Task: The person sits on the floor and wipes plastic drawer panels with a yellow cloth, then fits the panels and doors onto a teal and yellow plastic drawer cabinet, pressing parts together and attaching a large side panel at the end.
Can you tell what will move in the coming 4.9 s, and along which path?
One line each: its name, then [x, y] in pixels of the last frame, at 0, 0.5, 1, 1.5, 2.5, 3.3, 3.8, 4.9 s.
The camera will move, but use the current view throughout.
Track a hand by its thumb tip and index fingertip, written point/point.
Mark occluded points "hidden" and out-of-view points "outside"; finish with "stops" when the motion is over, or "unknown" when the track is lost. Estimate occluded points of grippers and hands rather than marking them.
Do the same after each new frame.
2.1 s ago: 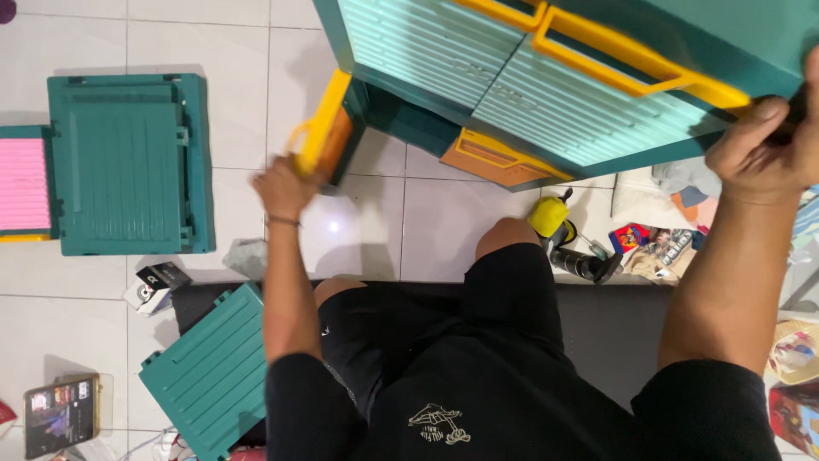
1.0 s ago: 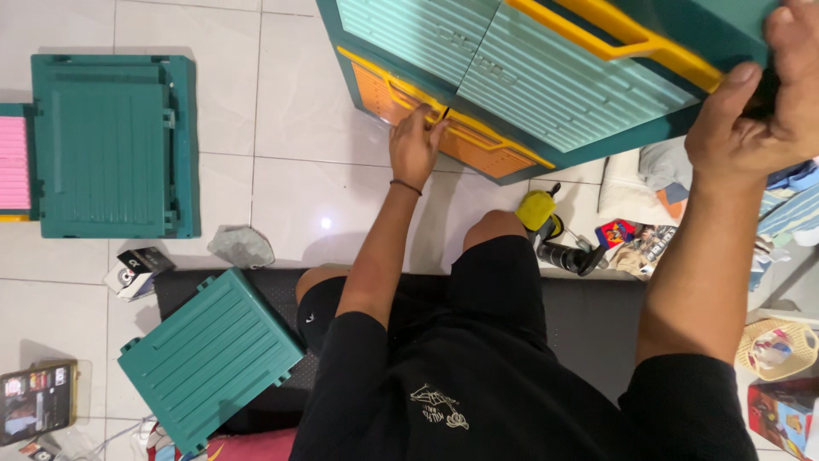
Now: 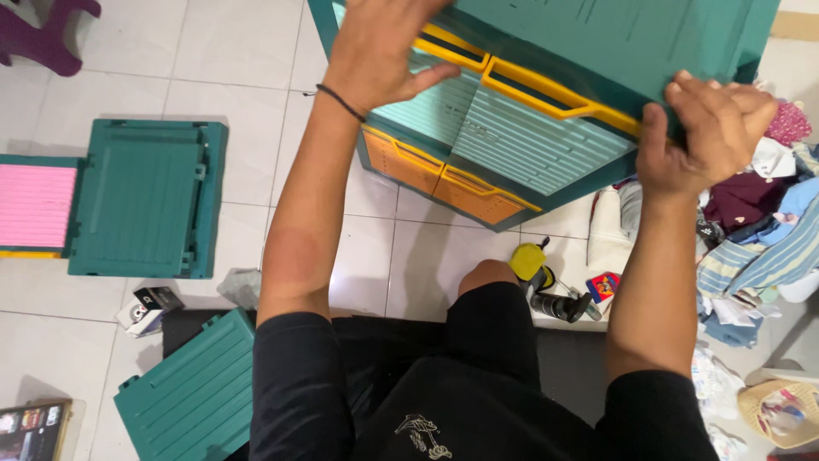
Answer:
teal and yellow plastic cabinet: [531, 90] [499, 94] [500, 101] [512, 100] [523, 79] stops
ribbed teal plastic panel: [192, 394] [192, 394] [192, 394] [192, 394] [192, 394] [201, 384] [236, 294] [321, 240]
yellow and grey cloth: [529, 262] [529, 262] [529, 262] [529, 262] [529, 262] [529, 262] [530, 261] [566, 246]
left hand: [444, 70]/[441, 7] [441, 59]/[445, 48] [444, 60]/[445, 55] [461, 76]/[448, 54] [271, 368]/[252, 390] [243, 399]/[242, 390] [275, 350]/[272, 345] [350, 255]/[349, 252]
right hand: [647, 103]/[665, 92] [556, 105]/[585, 71] [538, 88]/[558, 77] [554, 95]/[581, 54] [467, 246]/[465, 229] [524, 259]/[534, 256] [510, 267]/[518, 271] [624, 230]/[610, 220]

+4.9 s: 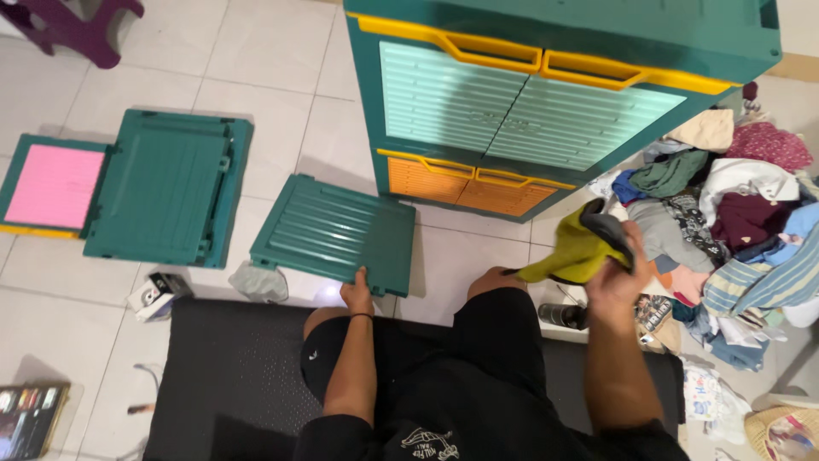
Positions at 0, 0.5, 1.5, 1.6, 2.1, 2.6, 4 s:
ribbed teal plastic panel: [338, 234] [351, 252] stops
yellow and grey cloth: [582, 246] [733, 76] outside outside outside outside outside
left hand: [362, 254]/[361, 253] [368, 277]/[366, 289] [445, 48]/[406, 1] [445, 48]/outside [373, 71]/[305, 35] [411, 64]/[366, 26] [441, 54]/outside
right hand: [635, 239]/[622, 230] [759, 126]/[777, 90] outside outside [412, 100]/[379, 76] outside [562, 61]/[542, 1]

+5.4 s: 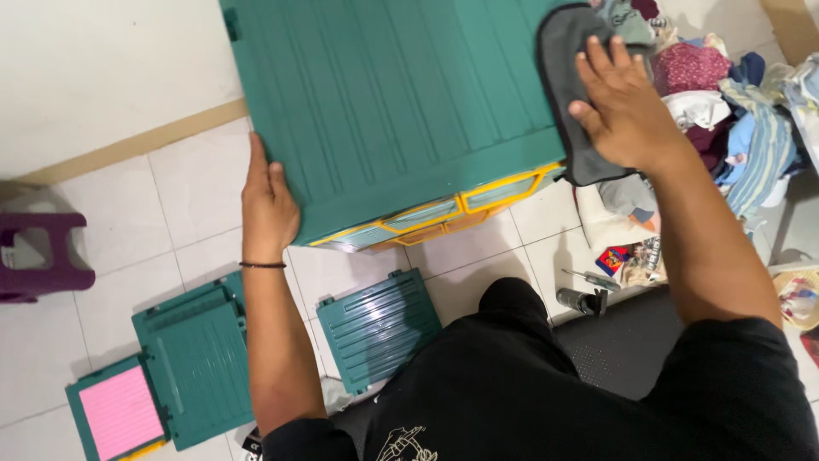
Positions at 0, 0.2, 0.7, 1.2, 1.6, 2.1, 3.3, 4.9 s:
yellow and grey cloth: [586, 92] [550, 106] [514, 179] outside [535, 183] [524, 22] [317, 123] [426, 111]
left hand: [275, 164]/[253, 132] [296, 164]/[244, 130] [425, 172]/[411, 131] [445, 173]/[414, 128] [438, 192]/[412, 141] [426, 203]/[409, 150] [462, 180]/[445, 145] [479, 239]/[419, 133]
right hand: [566, 108]/[576, 56] [531, 140]/[542, 83] [476, 250]/[446, 202] outside [519, 229]/[491, 176] [507, 3]/outside [289, 185]/[249, 154] [416, 176]/[380, 135]

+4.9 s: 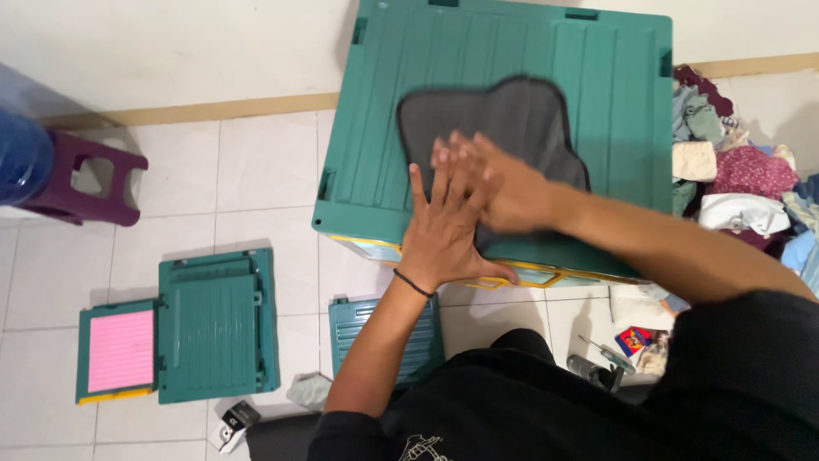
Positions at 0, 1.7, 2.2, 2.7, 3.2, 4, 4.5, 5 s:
ribbed teal plastic panel: [386, 343] [386, 343] [391, 331] [396, 331] [406, 323] [418, 363] [437, 385] [478, 377]
yellow and grey cloth: [493, 147] [468, 329] [512, 332] [517, 336] [497, 333] [476, 358] [482, 319] [456, 341]
left hand: [513, 279]/[485, 166] [484, 339]/[464, 323] [360, 361]/[339, 363] [372, 364]/[343, 368] [371, 354]/[359, 359] [415, 413]/[392, 378] outside/[408, 428] [438, 453]/[428, 406]
right hand: [466, 205]/[444, 158] [480, 324]/[474, 315] [535, 325]/[524, 323] [544, 322]/[537, 325] [510, 319]/[503, 326] [492, 360]/[477, 355] [467, 334]/[463, 318] [447, 369]/[431, 349]

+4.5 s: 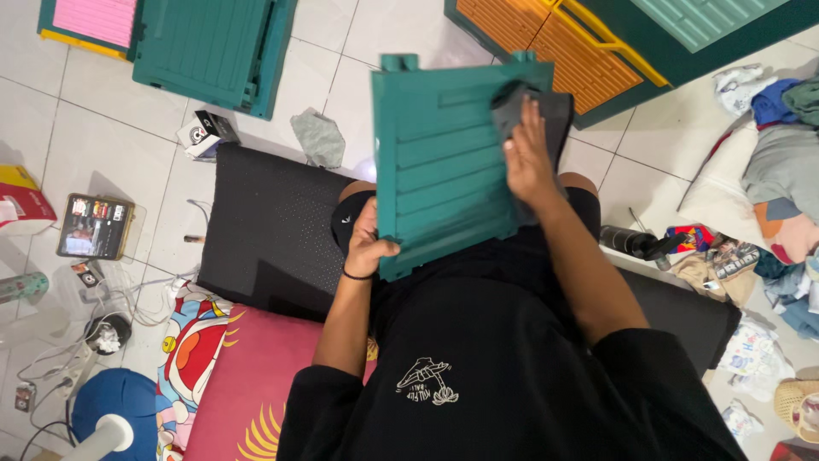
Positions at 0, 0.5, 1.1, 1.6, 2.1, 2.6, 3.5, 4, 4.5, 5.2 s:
ribbed teal plastic panel: [454, 164] [504, 179] [480, 205] [475, 205] [467, 207] [486, 198] [461, 203] [469, 200] [484, 196] [464, 200]
yellow and grey cloth: [532, 134] [500, 125] [600, 129] [534, 148] [527, 150] [464, 194] [545, 160] [457, 205] [492, 189] [476, 217]
left hand: [396, 247]/[398, 204] [418, 246]/[428, 197] [413, 211]/[414, 167] [410, 203]/[402, 161] [406, 213]/[400, 171] [386, 184]/[397, 161] [376, 193]/[386, 169] [374, 220]/[396, 210] [398, 229]/[419, 215] [390, 226]/[396, 209]
right hand: [506, 144]/[508, 129] [473, 153]/[464, 126] [524, 100]/[524, 103] [487, 186]/[477, 174] [496, 172]/[492, 162] [436, 228]/[415, 210] [514, 181]/[498, 167] [446, 261]/[416, 247] [457, 228]/[451, 200] [455, 264]/[444, 231]

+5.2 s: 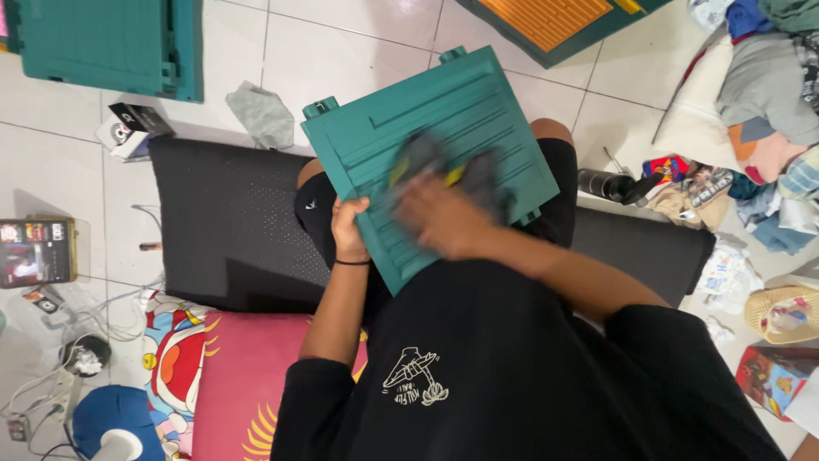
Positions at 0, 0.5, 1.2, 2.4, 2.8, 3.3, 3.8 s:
ribbed teal plastic panel: [433, 164] [418, 167] [434, 114] [341, 115] [341, 95] [375, 138] [362, 187]
yellow and grey cloth: [448, 179] [533, 144] [420, 171] [501, 120] [496, 46] [484, 50] [455, 20]
left hand: [359, 203]/[362, 184] [358, 206]/[367, 179] [376, 173]/[401, 173] [235, 213]/[233, 172] [254, 201]/[219, 171] [404, 140]/[350, 117] [424, 123]/[380, 131]
right hand: [432, 232]/[416, 200] [529, 166]/[529, 129] [386, 223]/[381, 202] [496, 15]/[477, 37] outside [501, 17]/[484, 9] [433, 73]/[426, 10]

